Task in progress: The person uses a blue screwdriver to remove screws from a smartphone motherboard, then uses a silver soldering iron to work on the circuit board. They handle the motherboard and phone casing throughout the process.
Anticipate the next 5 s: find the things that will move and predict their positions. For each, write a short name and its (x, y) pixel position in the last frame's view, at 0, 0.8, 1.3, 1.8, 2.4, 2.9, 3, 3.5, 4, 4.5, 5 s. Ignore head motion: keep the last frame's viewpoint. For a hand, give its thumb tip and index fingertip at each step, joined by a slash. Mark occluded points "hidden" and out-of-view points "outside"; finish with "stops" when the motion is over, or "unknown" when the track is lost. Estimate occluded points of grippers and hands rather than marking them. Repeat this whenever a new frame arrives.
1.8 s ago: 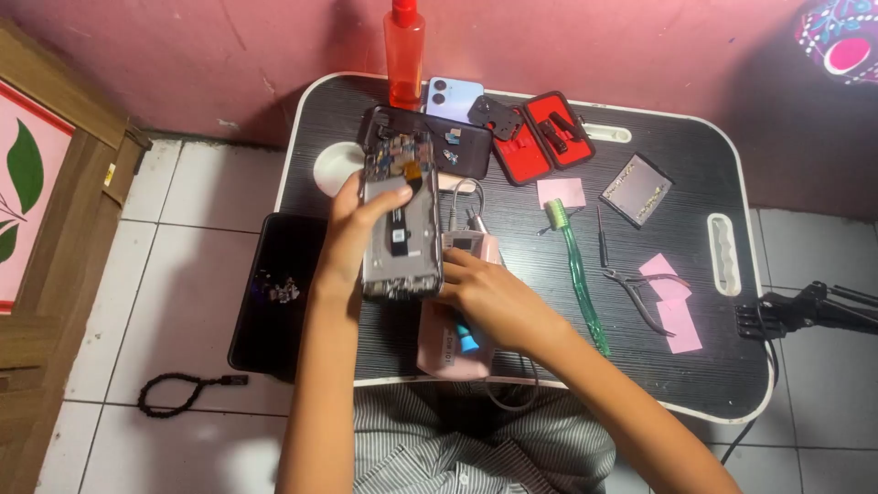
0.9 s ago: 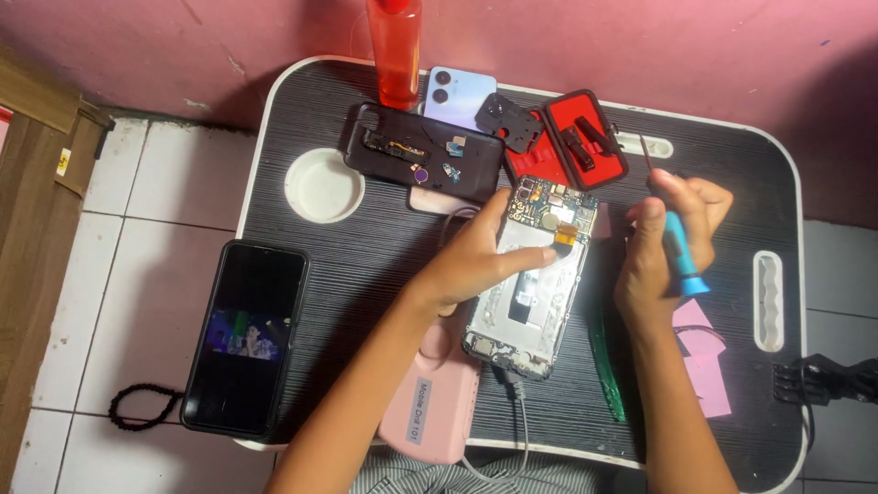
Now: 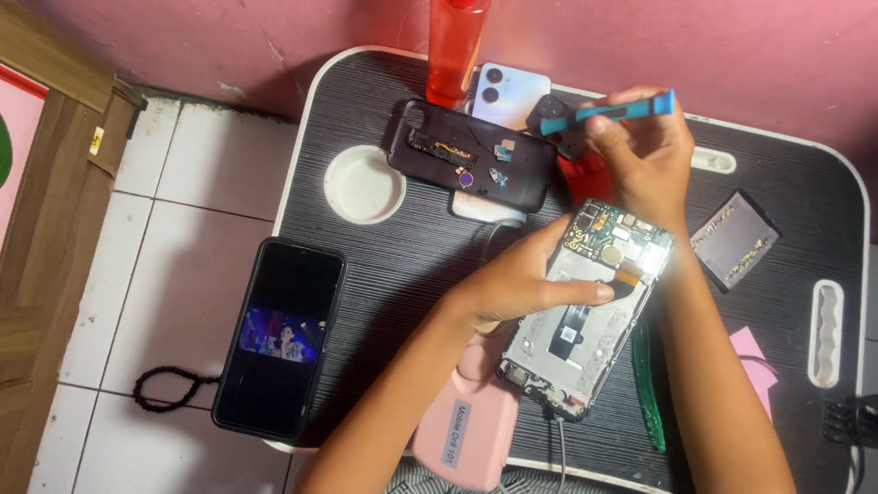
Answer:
blue screwdriver: (593, 115) (529, 114) (558, 107) (762, 142) (765, 231) (754, 233) (753, 233) (747, 234) (746, 236) (745, 236) (766, 256)
left hand: (610, 296)/(614, 238) (612, 313)/(637, 243) (613, 313)/(634, 252) (616, 287)/(614, 212) (599, 246)/(614, 216) (597, 247)/(607, 233) (596, 247)/(606, 228) (592, 247)/(605, 227) (594, 246)/(607, 226) (593, 247)/(607, 228) (602, 255)/(604, 235)
right hand: (590, 122)/(613, 103) (517, 123)/(537, 102) (553, 110)/(574, 95) (790, 139)/(797, 139) (786, 230)/(790, 224) (764, 232)/(787, 226) (765, 233)/(786, 225) (756, 232)/(776, 229) (752, 235)/(776, 227) (754, 234)/(777, 228) (766, 251)/(792, 244)

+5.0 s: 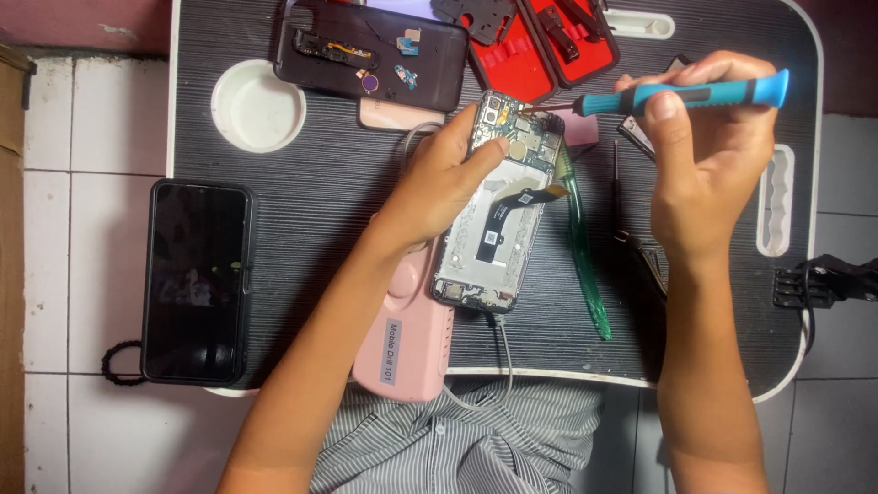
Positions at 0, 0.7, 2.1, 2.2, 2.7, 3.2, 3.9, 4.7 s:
blue screwdriver: (664, 99) (605, 50) (661, 74) (665, 75) (660, 87) (645, 83) (649, 81) (645, 90)
left hand: (504, 138)/(513, 119) (507, 133)/(516, 100) (514, 143)/(532, 99) (514, 136)/(513, 86) (512, 141)/(527, 102) (507, 134)/(523, 101) (505, 130)/(517, 101) (500, 130)/(488, 89)
right hand: (662, 92)/(690, 78) (584, 57)/outside (664, 85)/(773, 61) (673, 78)/(793, 69) (649, 92)/(780, 78) (660, 102)/(748, 79) (666, 91)/(765, 77) (653, 106)/(749, 101)

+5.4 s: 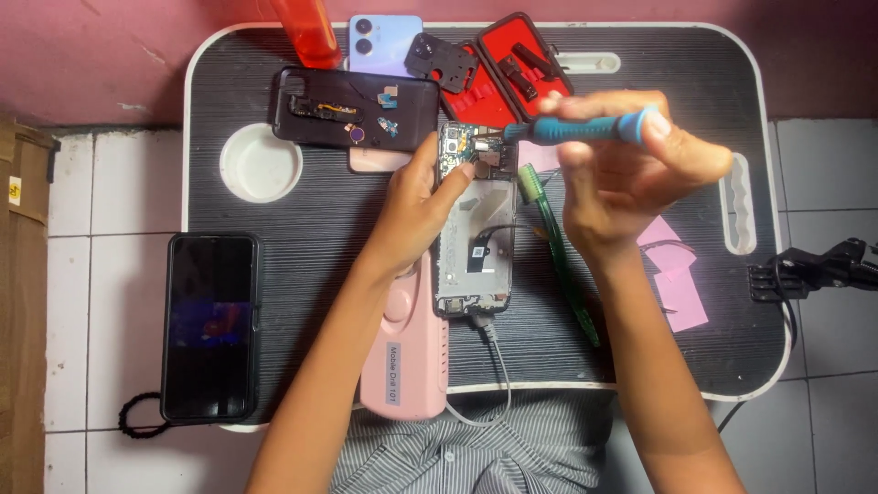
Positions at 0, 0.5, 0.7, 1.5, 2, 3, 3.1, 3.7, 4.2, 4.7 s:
opened smartphone with exposed motherboard: (475, 220) (473, 211) (477, 216) (479, 213) (479, 214) (476, 211) (475, 211) (481, 208) (475, 182) (475, 186)
blue screwdriver: (573, 130) (564, 118) (563, 122) (566, 133) (575, 130) (568, 137) (571, 134) (607, 135) (722, 96) (544, 141)
left hand: (469, 161)/(469, 150) (460, 152)/(469, 114) (466, 158)/(455, 122) (470, 161)/(466, 122) (473, 160)/(477, 121) (472, 158)/(474, 124) (471, 159)/(474, 123) (477, 163)/(473, 125) (450, 141)/(446, 97) (459, 144)/(459, 102)
right hand: (573, 142)/(650, 132) (560, 126)/(629, 124) (562, 137)/(648, 124) (561, 145)/(628, 136) (576, 138)/(636, 128) (556, 136)/(623, 150) (554, 134)/(627, 143) (547, 124)/(670, 137) (738, 83)/(848, 56) (505, 133)/(504, 111)

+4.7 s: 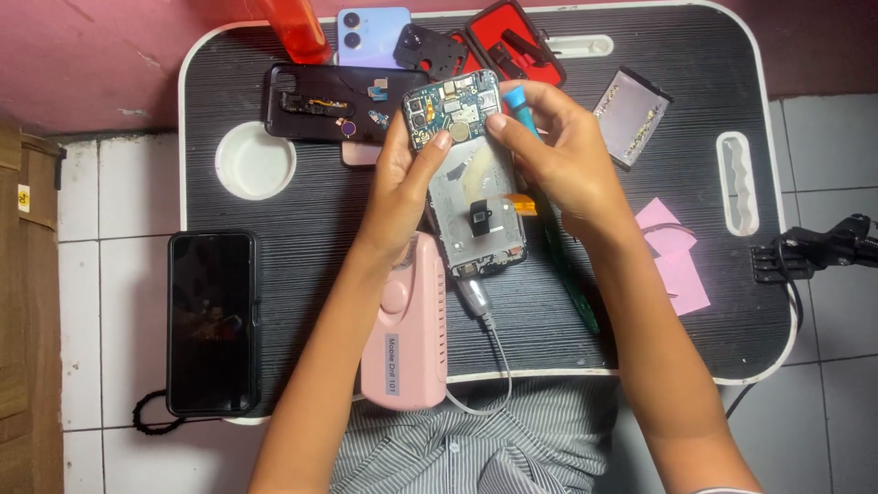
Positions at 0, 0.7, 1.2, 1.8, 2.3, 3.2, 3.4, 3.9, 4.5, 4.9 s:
opened smartphone with exposed motherboard: (465, 174) (403, 165) (266, 150) (270, 158) (284, 151) (276, 153) (286, 157) (411, 150) (470, 183) (469, 186)
blue screwdriver: (525, 123) (597, 97) (568, 160) (562, 169) stops
small round purple phone component: (347, 128) (347, 128) (347, 128) (347, 128) (342, 121) (337, 114) (398, 124) (525, 98) (486, 149) (470, 156)
left hand: (446, 133)/(445, 91) (383, 115)/(397, 125) (248, 116)/(287, 76) (250, 125)/(276, 91) (261, 116)/(270, 80) (258, 117)/(262, 92) (270, 119)/(274, 122) (391, 120)/(355, 69) (463, 166)/(441, 111) (470, 171)/(449, 118)
right hand: (492, 120)/(491, 98) (596, 72)/(578, 79) (549, 137)/(577, 134) (445, 134)/(430, 124) (360, 120)/(351, 116) (336, 97)/(340, 107) (401, 104)/(406, 105) (533, 91)/(539, 80) (494, 143)/(499, 132) (484, 153)/(488, 142)

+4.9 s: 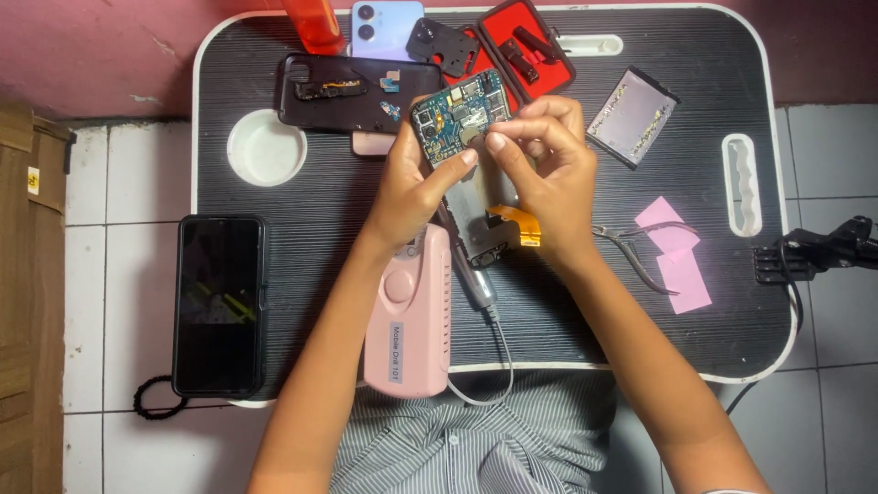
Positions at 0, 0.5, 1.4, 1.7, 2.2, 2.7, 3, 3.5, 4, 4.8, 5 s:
left hand: (478, 155)/(459, 102) (461, 135)/(455, 103) (473, 146)/(463, 108) (471, 148)/(457, 106) (462, 139)/(456, 106) (480, 142)/(466, 113) (481, 142)/(469, 111) (484, 146)/(472, 112) (488, 149)/(474, 114) (485, 154)/(471, 116) (480, 149)/(468, 114)
right hand: (493, 137)/(497, 127) (486, 139)/(488, 130) (496, 136)/(494, 132) (494, 140)/(495, 131) (483, 137)/(484, 124) (498, 142)/(520, 98) (490, 140)/(492, 104) (488, 137)/(480, 112) (487, 137)/(480, 125) (495, 143)/(495, 135) (494, 143)/(485, 129)

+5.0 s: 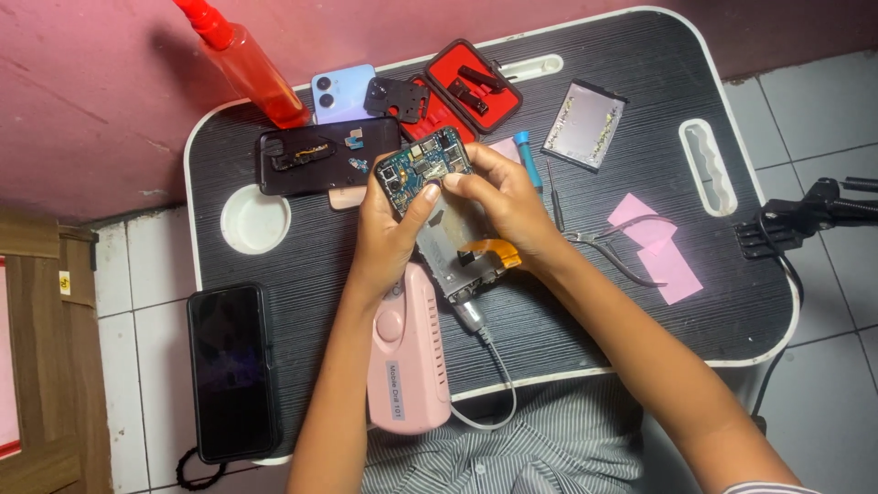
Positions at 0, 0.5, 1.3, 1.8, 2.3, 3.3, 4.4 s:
opened smartphone with exposed motherboard: (443, 214) (439, 216) (421, 203) (352, 178) (316, 200) (345, 203) (369, 211)
silver pen-shaped corded tool: (468, 314) (468, 314) (468, 314) (444, 290) (485, 247) (701, 300) (507, 271)
small round purple phone component: (436, 184) (433, 186) (399, 170) hidden hidden hidden hidden
pink drill control unit: (406, 347) (406, 347) (406, 347) (406, 347) (406, 347) (406, 347) (458, 307)
left hand: (433, 188)/(418, 158) (432, 190)/(418, 161) (396, 172)/(381, 147) (295, 164)/(302, 155) (296, 165)/(307, 149) (303, 175)/(312, 179) (330, 172)/(339, 167)
right hand: (440, 182)/(432, 170) (448, 188)/(430, 168) (456, 165)/(439, 144) (429, 292)/(411, 234) (470, 234)/(457, 242) (659, 264)/(637, 264) (454, 275)/(483, 248)

